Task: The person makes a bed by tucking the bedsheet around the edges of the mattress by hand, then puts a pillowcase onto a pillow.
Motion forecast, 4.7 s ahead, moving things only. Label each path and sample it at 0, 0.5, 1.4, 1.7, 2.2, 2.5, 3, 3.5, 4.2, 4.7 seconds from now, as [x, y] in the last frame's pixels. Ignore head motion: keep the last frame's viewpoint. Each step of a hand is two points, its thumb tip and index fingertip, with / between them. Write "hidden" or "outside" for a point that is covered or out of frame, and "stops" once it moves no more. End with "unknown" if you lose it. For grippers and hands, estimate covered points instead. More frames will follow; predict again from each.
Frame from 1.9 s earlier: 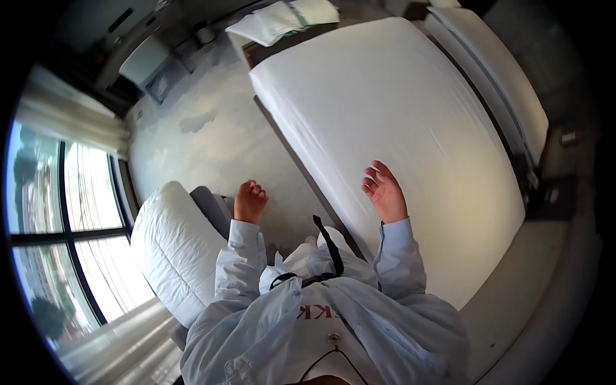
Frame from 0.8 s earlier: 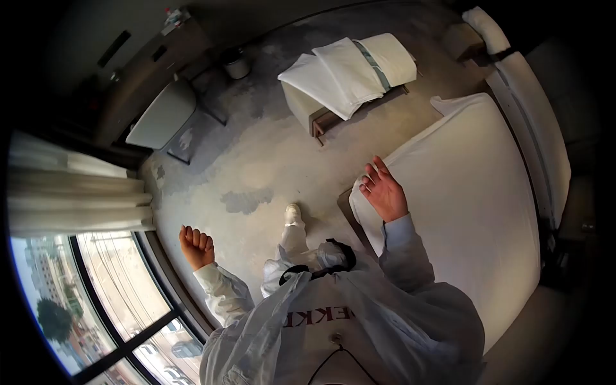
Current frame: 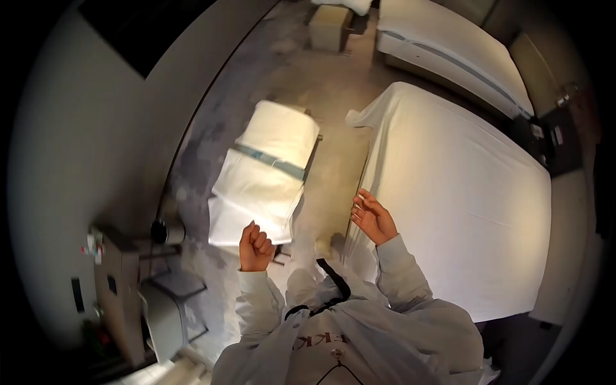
left hand: [250, 222]/[249, 241] [310, 66]/[304, 75] outside outside [444, 17]/[440, 15] [475, 33]/[472, 30] [528, 83]/[528, 83] [551, 137]/[550, 138] [547, 174]/[542, 173] [548, 176]/[544, 175]
right hand: [365, 201]/[359, 190] [439, 100]/[438, 95] [433, 20]/[431, 19] [445, 40]/[445, 40] [474, 61]/[474, 62] [510, 64]/[510, 64] [535, 118]/[535, 122] [556, 145]/[556, 146] [551, 158]/[550, 160] [548, 160]/[546, 162]

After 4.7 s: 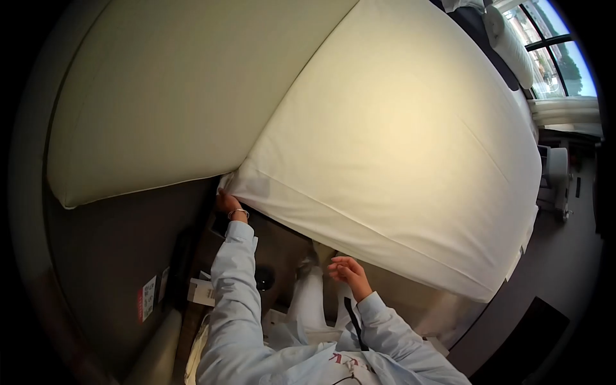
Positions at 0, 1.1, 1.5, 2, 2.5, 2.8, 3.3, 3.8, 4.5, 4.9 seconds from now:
left hand: [219, 185]/[224, 189] [319, 232]/[322, 210] [373, 234]/[388, 215] [370, 242]/[375, 224] [417, 247]/[410, 235] [452, 216]/[445, 207] [461, 270]/[469, 261] [476, 275]/[483, 264] [434, 302]/[442, 297] [434, 291]/[440, 290]
right hand: [341, 267]/[336, 259] [364, 239]/[377, 223] [401, 245]/[415, 233] [402, 268]/[412, 257] [401, 306]/[401, 299] [437, 313]/[439, 308] [482, 258]/[490, 251] [482, 282]/[489, 279] [452, 303]/[459, 298] [439, 292]/[445, 289]

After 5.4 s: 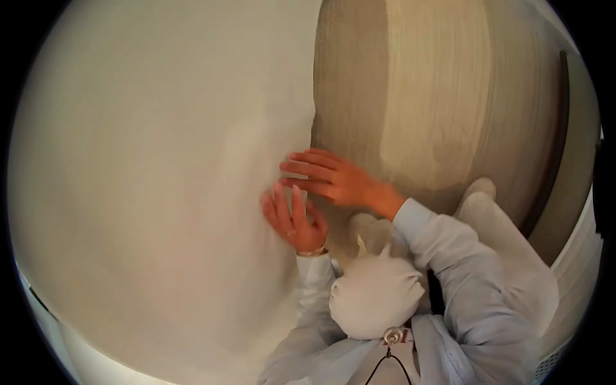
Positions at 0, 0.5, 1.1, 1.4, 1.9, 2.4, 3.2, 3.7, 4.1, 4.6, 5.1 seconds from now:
left hand: [305, 195]/[292, 182] [302, 252]/[270, 248] [292, 214]/[264, 214] [284, 220]/[259, 220] [292, 221]/[273, 219] [316, 223]/[293, 212] [301, 230]/[274, 226] [304, 229]/[282, 233] [289, 225]/[287, 228] [336, 229]/[324, 220] [319, 263]/[311, 262]
right hand: [318, 183]/[296, 178] [301, 225]/[272, 234] [282, 182]/[263, 184] [269, 196]/[254, 198] [281, 212]/[265, 213] [269, 193]/[259, 194] [288, 223]/[271, 227] [297, 236]/[286, 235] [282, 223]/[281, 222] [318, 224]/[298, 222] [168, 371]/[155, 364]

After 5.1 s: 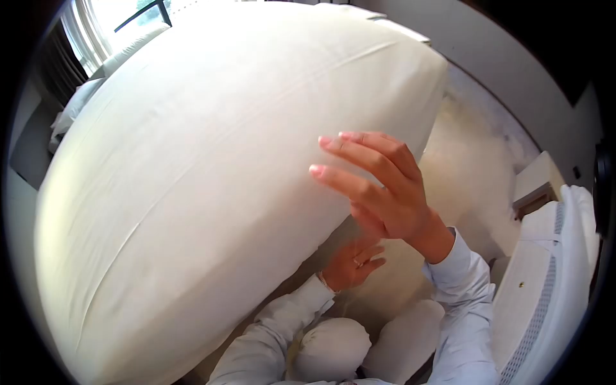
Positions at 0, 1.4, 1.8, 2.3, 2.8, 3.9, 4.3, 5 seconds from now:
left hand: [374, 267]/[384, 255] [386, 256]/[395, 251] [394, 231]/[407, 224] [355, 234]/[358, 217] [337, 233]/[327, 222] [350, 224]/[343, 213] [360, 224]/[351, 209] [344, 224]/[336, 208]
right hand: [360, 185]/[326, 167] [412, 176]/[400, 179] [399, 145]/[386, 150] [393, 173]/[391, 170] [365, 202]/[360, 197] [361, 224]/[359, 210] [358, 214]/[355, 203] [346, 214]/[347, 215]

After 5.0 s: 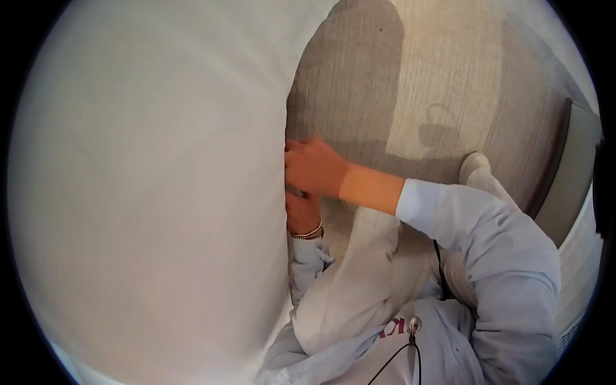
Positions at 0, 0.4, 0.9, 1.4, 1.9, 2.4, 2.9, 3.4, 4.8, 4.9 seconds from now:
left hand: [301, 174]/[269, 171] [302, 162]/[287, 151] [320, 201]/[314, 183] [314, 175]/[303, 159] [313, 126]/[296, 124] [295, 138]/[284, 131] [333, 166]/[344, 146] [308, 131]/[272, 123] [345, 114]/[320, 104] [343, 118]/[315, 109]
right hand: [287, 174]/[289, 173] [293, 166]/[297, 162] [337, 170]/[308, 157] [315, 132]/[295, 120] [297, 121]/[296, 119] [306, 138]/[295, 133] [293, 75]/[280, 46] [303, 46]/[299, 42] [361, 30]/[359, 18] [361, 51]/[356, 32]

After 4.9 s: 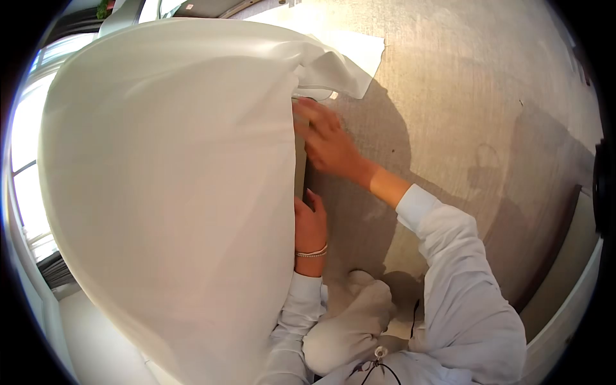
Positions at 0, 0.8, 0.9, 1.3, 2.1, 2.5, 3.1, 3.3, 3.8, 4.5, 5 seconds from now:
left hand: [308, 194]/[278, 188] [321, 220]/[299, 199] [337, 230]/[330, 209] [295, 340]/[294, 357] outside unknown
right hand: [310, 131]/[299, 115] [273, 140]/[251, 126] [296, 160]/[271, 147] [304, 192]/[264, 201] outside/[156, 358] unknown

